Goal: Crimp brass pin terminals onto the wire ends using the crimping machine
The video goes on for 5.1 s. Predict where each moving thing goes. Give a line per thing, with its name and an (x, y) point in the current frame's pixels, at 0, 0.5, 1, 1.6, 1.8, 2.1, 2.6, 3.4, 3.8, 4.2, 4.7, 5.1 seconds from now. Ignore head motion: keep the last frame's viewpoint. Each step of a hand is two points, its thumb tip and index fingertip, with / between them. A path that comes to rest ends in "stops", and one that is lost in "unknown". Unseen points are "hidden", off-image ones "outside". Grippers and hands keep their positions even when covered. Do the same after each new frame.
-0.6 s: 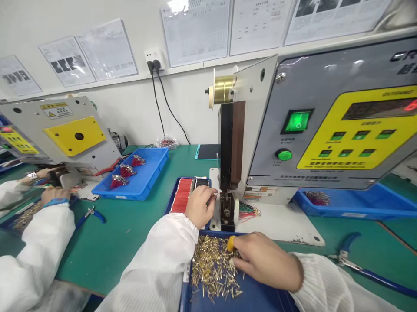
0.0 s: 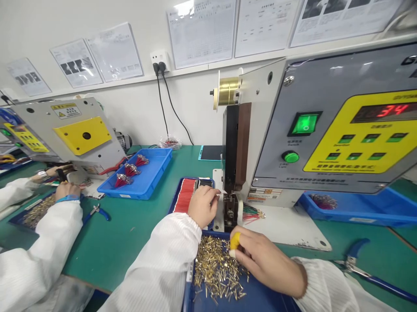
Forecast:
bunch of short red, green and black wires: (218, 193) (206, 199) (206, 199) (204, 193) (204, 191) (205, 192) (215, 193) (219, 192) stops
brass pin terminal: hidden hidden hidden hidden hidden hidden (233, 216) (231, 195) stops
left hand: (215, 197)/(220, 195) (202, 199)/(205, 204) (202, 198)/(204, 202) (203, 191)/(205, 195) (202, 191)/(204, 196) (203, 191)/(205, 193) (213, 194)/(217, 195) (215, 195)/(221, 193) stops
right hand: (234, 250)/(238, 257) (234, 249)/(234, 255) (233, 244)/(230, 250) (228, 255)/(243, 265) (229, 252)/(247, 261) (225, 239)/(244, 251) (234, 218)/(231, 215) (235, 195)/(237, 202) stops

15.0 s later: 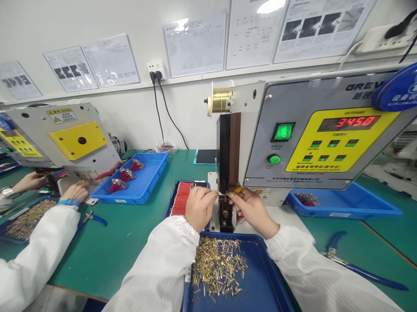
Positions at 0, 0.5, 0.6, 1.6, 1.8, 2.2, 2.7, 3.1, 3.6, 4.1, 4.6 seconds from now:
bunch of short red, green and black wires: (216, 194) (216, 193) (216, 193) (219, 194) (235, 193) (245, 207) (247, 209) (247, 209) (243, 206) (243, 204) (235, 226)
brass pin terminal: (226, 195) (226, 195) (226, 195) (229, 194) (245, 195) (256, 203) (257, 211) (257, 211) (252, 209) (251, 207) (243, 227)
left hand: (213, 196)/(218, 195) (214, 196)/(217, 196) (214, 196)/(217, 196) (212, 196)/(215, 194) (211, 195)/(214, 196) (213, 195)/(214, 199) (213, 195)/(214, 198) (214, 195)/(214, 199) (214, 195)/(215, 198) (213, 194)/(214, 198) (240, 229)/(240, 227)
right hand: (229, 193)/(233, 197) (228, 192)/(233, 197) (228, 193)/(233, 198) (232, 191)/(237, 201) (248, 195)/(253, 204) (257, 202)/(256, 205) (231, 267)/(233, 255) (236, 258)/(242, 254) (257, 207)/(254, 209) (256, 206)/(255, 209) (246, 225)/(248, 233)

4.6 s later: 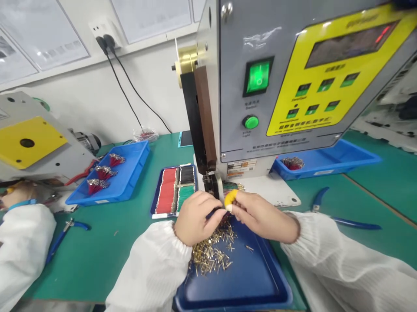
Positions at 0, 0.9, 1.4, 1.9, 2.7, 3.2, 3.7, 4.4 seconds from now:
left hand: (224, 211)/(224, 207) (221, 206)/(223, 208) (218, 204)/(220, 208) (216, 203)/(219, 205) (215, 201)/(218, 204) (215, 201)/(216, 204) (215, 203)/(216, 205) (219, 204)/(222, 203)
right hand: (230, 205)/(233, 212) (228, 207)/(232, 212) (226, 206)/(225, 207) (225, 205)/(223, 205) (227, 201)/(225, 204) (226, 207)/(222, 204) (225, 206)/(229, 203) (226, 207)/(226, 209)

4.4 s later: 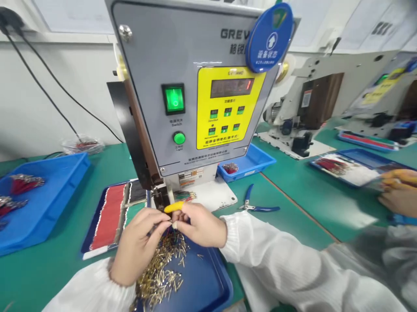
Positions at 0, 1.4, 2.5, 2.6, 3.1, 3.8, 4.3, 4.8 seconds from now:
blue-handled cutting pliers: (253, 204) (181, 209) (176, 206) stops
bunch of short red, green and black wires: (163, 222) (150, 220) (155, 220) (155, 220) (155, 221) (156, 223) stops
brass pin terminal: (172, 222) (152, 210) (153, 209) stops
left hand: (166, 222)/(170, 219) (145, 212)/(149, 209) (145, 211)/(148, 211) (146, 211)/(149, 210) (147, 211)/(149, 210) (146, 211)/(149, 210) (146, 212)/(151, 211) (153, 213)/(156, 215)
right hand: (175, 222)/(175, 224) (187, 210)/(182, 199) (178, 205)/(173, 194) (178, 205)/(174, 194) (182, 205)/(177, 201) (182, 204)/(174, 196) stops

